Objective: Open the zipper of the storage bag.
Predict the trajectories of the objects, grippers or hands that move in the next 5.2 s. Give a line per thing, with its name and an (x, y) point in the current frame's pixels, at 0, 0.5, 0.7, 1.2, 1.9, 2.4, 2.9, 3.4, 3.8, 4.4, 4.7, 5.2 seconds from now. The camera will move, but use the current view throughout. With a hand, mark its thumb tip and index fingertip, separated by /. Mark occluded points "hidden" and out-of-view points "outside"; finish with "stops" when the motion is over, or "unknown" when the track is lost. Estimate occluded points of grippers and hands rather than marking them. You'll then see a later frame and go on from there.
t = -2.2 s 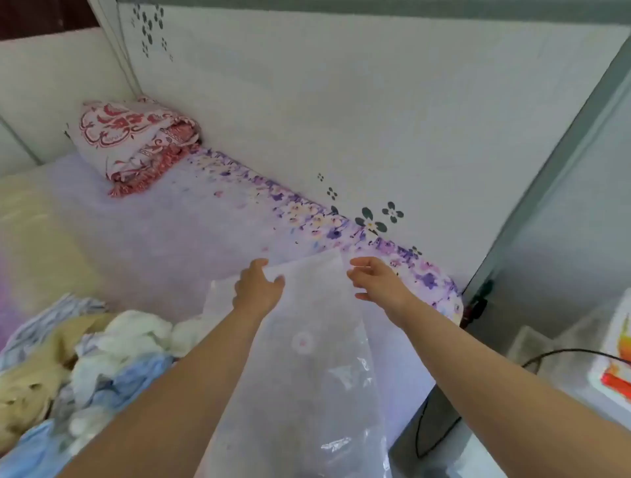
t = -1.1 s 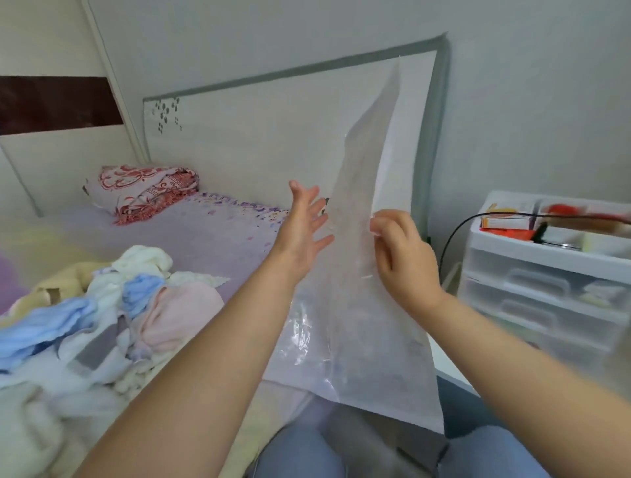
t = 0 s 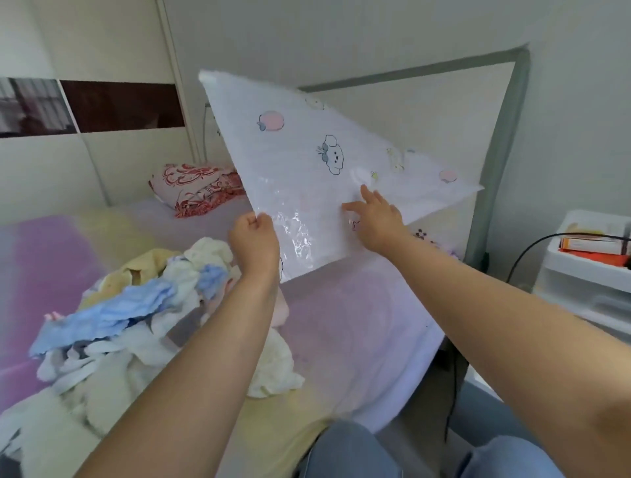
translucent zip storage bag with cartoon print: (330, 168) (383, 263) (380, 264) (375, 274) (388, 278) (396, 276) (408, 275) (425, 260) (416, 234) (372, 216) (445, 158) (369, 280)
left hand: (261, 217)/(265, 229) (312, 294)/(315, 290) (314, 299)/(310, 299) (321, 307)/(317, 309) (328, 314)/(323, 309) (333, 304)/(337, 296) (356, 292)/(358, 281) (367, 258)/(372, 254) (323, 207)/(322, 202) (283, 91)/(306, 87) (378, 156)/(405, 131) (324, 240)/(328, 236)
right hand: (366, 221)/(344, 202) (312, 288)/(316, 291) (321, 302)/(318, 306) (323, 323)/(321, 323) (332, 325)/(334, 332) (336, 308)/(346, 319) (359, 291)/(360, 298) (372, 266)/(364, 264) (419, 238)/(403, 222) (412, 197)/(415, 201) (427, 207)/(425, 205) (400, 364)/(388, 364)

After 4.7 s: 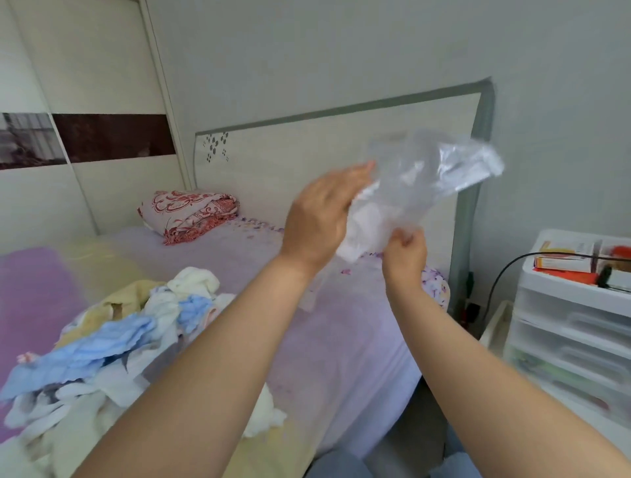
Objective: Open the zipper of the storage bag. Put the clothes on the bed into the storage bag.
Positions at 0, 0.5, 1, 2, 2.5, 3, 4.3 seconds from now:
translucent zip storage bag with cartoon print: (404, 192) (344, 308) (346, 311) (307, 299) (307, 299) (307, 299) (303, 274)
pink towel: (232, 333) (232, 333) (232, 333) (241, 344) (239, 278) (336, 250) (332, 309)
left hand: (342, 192)/(366, 168) (304, 268)/(308, 262) (318, 297)/(338, 274) (244, 333)/(232, 313) (214, 267)/(215, 259) (299, 309)/(289, 288) (313, 285)/(313, 292)
right hand: (400, 233)/(399, 231) (385, 391)/(373, 392) (394, 335)/(386, 346) (275, 335)/(273, 325) (254, 272)/(250, 273) (348, 220)/(340, 216) (313, 332)/(310, 321)

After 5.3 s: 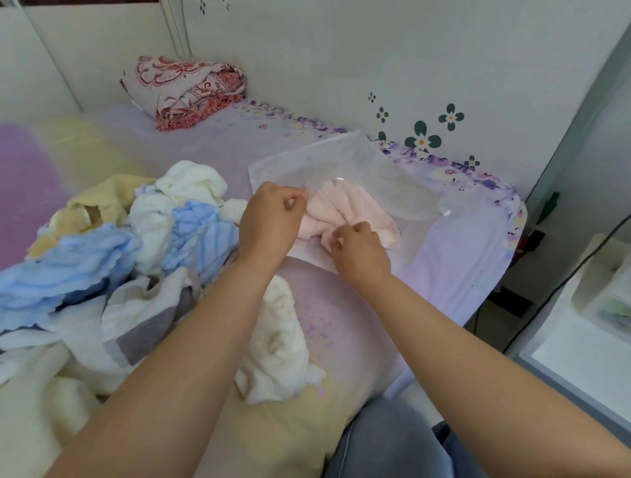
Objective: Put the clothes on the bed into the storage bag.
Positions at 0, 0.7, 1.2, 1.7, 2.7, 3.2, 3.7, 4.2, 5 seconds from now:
translucent zip storage bag with cartoon print: (350, 197) (333, 211) (329, 205) (301, 215) (328, 244) (324, 247) (318, 246) (326, 249) (342, 223)
pink towel: (347, 215) (313, 213) stops
small cream cloth: (276, 345) (305, 287) (339, 263) (310, 252) (310, 252) (310, 252) (310, 252) (310, 252) hidden
white towel with grey stripes: (128, 325) (128, 325) (128, 325) (128, 325) (52, 113) (179, 357) (30, 52) (214, 328) (319, 250)
left hand: (301, 192)/(305, 198) (275, 213)/(282, 225) (283, 206)/(290, 213) (261, 225)/(265, 232) outside (142, 362)/(140, 330) (51, 110)/(53, 99) (173, 324)/(212, 287) (334, 266)/(311, 214)
right hand: (334, 236)/(337, 231) (307, 306)/(332, 276) (345, 293)/(349, 275) (365, 243)/(369, 201) (379, 240)/(368, 248) (370, 248)/(356, 252) (369, 240)/(357, 245) (367, 250)/(353, 254) (363, 242)/(361, 253)

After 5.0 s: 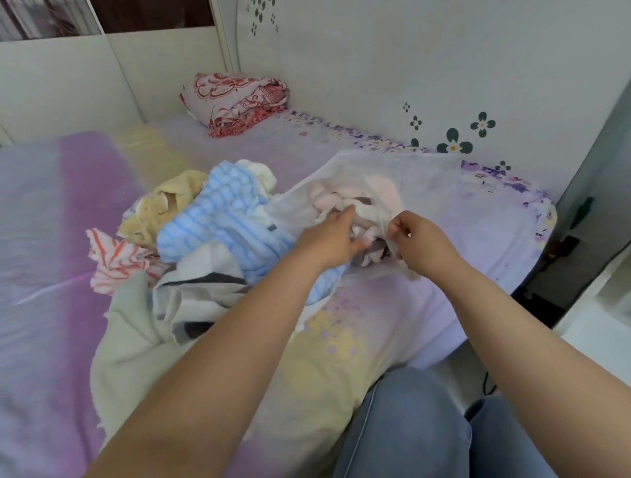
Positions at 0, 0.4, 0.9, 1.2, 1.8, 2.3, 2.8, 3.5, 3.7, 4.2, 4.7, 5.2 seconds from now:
translucent zip storage bag with cartoon print: (380, 197) (367, 211) (371, 208) (371, 203) (384, 198) (376, 203) (349, 212) (351, 210) (349, 211) (404, 197) (374, 192) (391, 189)
white towel with grey stripes: (355, 232) (307, 274) (305, 261) (356, 243) (364, 218) (356, 211) stops
blue striped towel: (225, 222) (227, 223) (180, 236) (180, 236) (180, 236) (180, 236) (177, 233) (238, 241) (241, 253) (317, 177) (371, 288) (386, 259)
left hand: (367, 246)/(349, 203) (174, 209)/(172, 191) (299, 248)/(298, 250) (328, 229)/(316, 218) (393, 252)/(386, 224) (364, 240)/(373, 231) (201, 238)/(198, 221) (309, 276)/(313, 252) (295, 295)/(287, 271) (297, 134)/(267, 103) (360, 263)/(351, 236) (409, 235)/(402, 231)
right hand: (394, 225)/(391, 235) (392, 223)/(389, 236) (393, 226)/(391, 237) (390, 222)/(385, 232) (415, 232)/(415, 242) (413, 220)/(408, 231) (373, 229)/(370, 240) (399, 225)/(393, 235) (397, 227)/(390, 237) (408, 224)/(401, 234) (420, 221)/(423, 243) (428, 202)/(442, 221)

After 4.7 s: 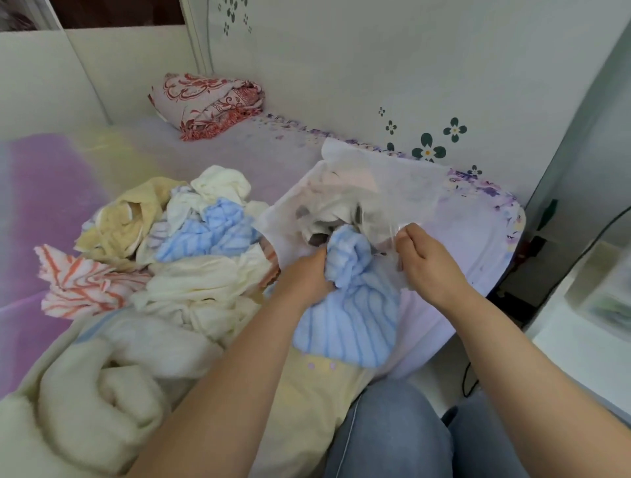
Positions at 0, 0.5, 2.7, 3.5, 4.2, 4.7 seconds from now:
translucent zip storage bag with cartoon print: (350, 202) (367, 198) (522, 436) (474, 385) (461, 383) (442, 387)
blue striped towel: (350, 301) (363, 270) (566, 450) (552, 470) (552, 470) hidden
left hand: (338, 274)/(328, 246) (386, 243)/(380, 239) (479, 277)/(474, 284) (415, 339)/(406, 346) (406, 342)/(416, 341) (311, 325)/(300, 293)
right hand: (397, 231)/(400, 254) (404, 212)/(418, 231) (604, 306)/(592, 323) (544, 355)/(536, 367) (518, 357)/(501, 329) (437, 344)/(425, 326)

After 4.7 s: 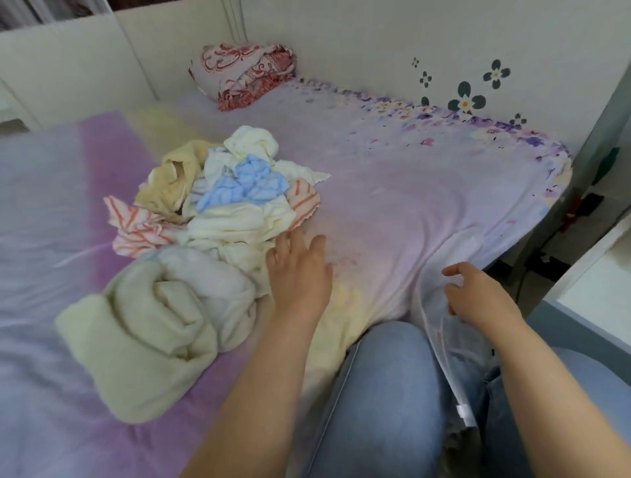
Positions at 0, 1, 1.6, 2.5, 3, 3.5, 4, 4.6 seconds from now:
translucent zip storage bag with cartoon print: (454, 325) (484, 356) (477, 329) (450, 304) (467, 320) (490, 338) (488, 350) (463, 323)
blue striped towel: (245, 184) (245, 184) (245, 184) (246, 181) (384, 126) (431, 286) (495, 296) (463, 337)
small cream cloth: (240, 222) (479, 263) (461, 355) (461, 355) (461, 355) (461, 355) (461, 355) hidden
left hand: (329, 262)/(320, 235) (450, 257)/(464, 246) (420, 284)/(421, 271) (252, 196)/(248, 196) (356, 57)/(398, 71) (440, 302)/(446, 268) (483, 278)/(480, 260) (331, 252)/(331, 232)
right hand: (452, 285)/(442, 271) (534, 291)/(516, 288) (555, 298)/(532, 288) (475, 271)/(462, 272) (532, 285)/(515, 284) (552, 292)/(536, 291) (546, 290)/(526, 286) (508, 278)/(493, 283)

